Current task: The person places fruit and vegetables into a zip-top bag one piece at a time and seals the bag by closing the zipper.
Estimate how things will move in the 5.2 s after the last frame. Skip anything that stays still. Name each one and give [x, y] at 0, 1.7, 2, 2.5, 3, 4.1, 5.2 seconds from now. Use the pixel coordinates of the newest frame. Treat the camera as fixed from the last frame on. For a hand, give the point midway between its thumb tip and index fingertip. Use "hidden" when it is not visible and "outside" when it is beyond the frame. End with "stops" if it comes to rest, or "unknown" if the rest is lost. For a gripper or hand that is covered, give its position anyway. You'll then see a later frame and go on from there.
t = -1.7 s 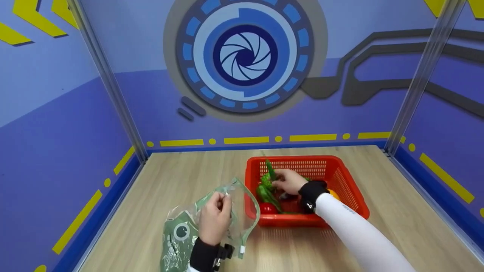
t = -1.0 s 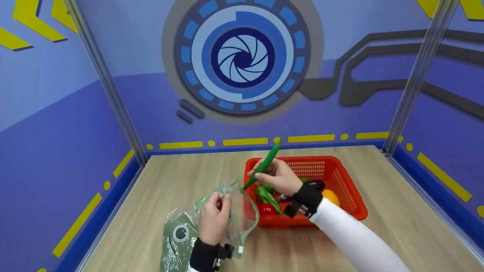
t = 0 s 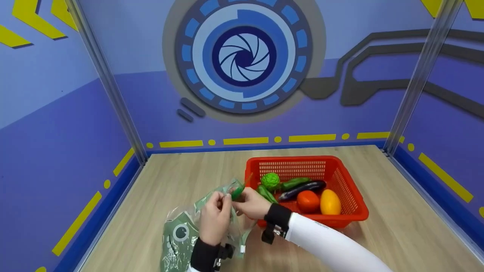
green pointed pepper: [292, 184] [292, 184] [292, 184] [292, 184] [292, 184] [289, 184] [297, 170]

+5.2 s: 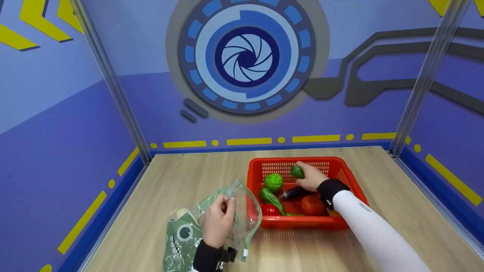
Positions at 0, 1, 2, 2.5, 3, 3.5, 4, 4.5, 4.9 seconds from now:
green pointed pepper: [297, 172] [261, 189] hidden hidden hidden hidden hidden hidden hidden
right hand: [296, 177] [254, 184] unknown

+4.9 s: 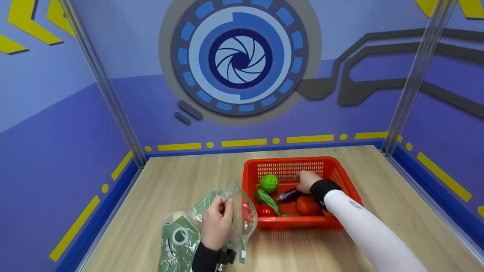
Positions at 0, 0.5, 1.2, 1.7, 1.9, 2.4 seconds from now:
dark purple eggplant: [293, 194] [290, 192] [291, 188] [289, 175] [288, 172] [280, 171]
right hand: [299, 187] [300, 191] [298, 192] [295, 181] [294, 177] [286, 170]

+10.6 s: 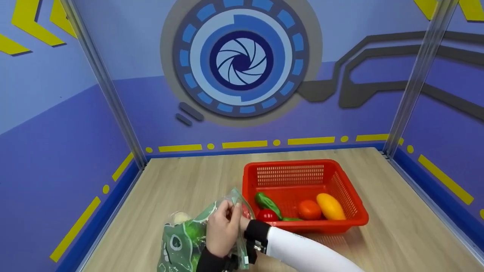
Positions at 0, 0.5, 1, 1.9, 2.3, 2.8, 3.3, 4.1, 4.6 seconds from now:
green pointed pepper: [268, 204] [268, 204] [268, 204] [268, 204] [268, 204] [265, 202] [264, 200] [269, 178] [276, 167]

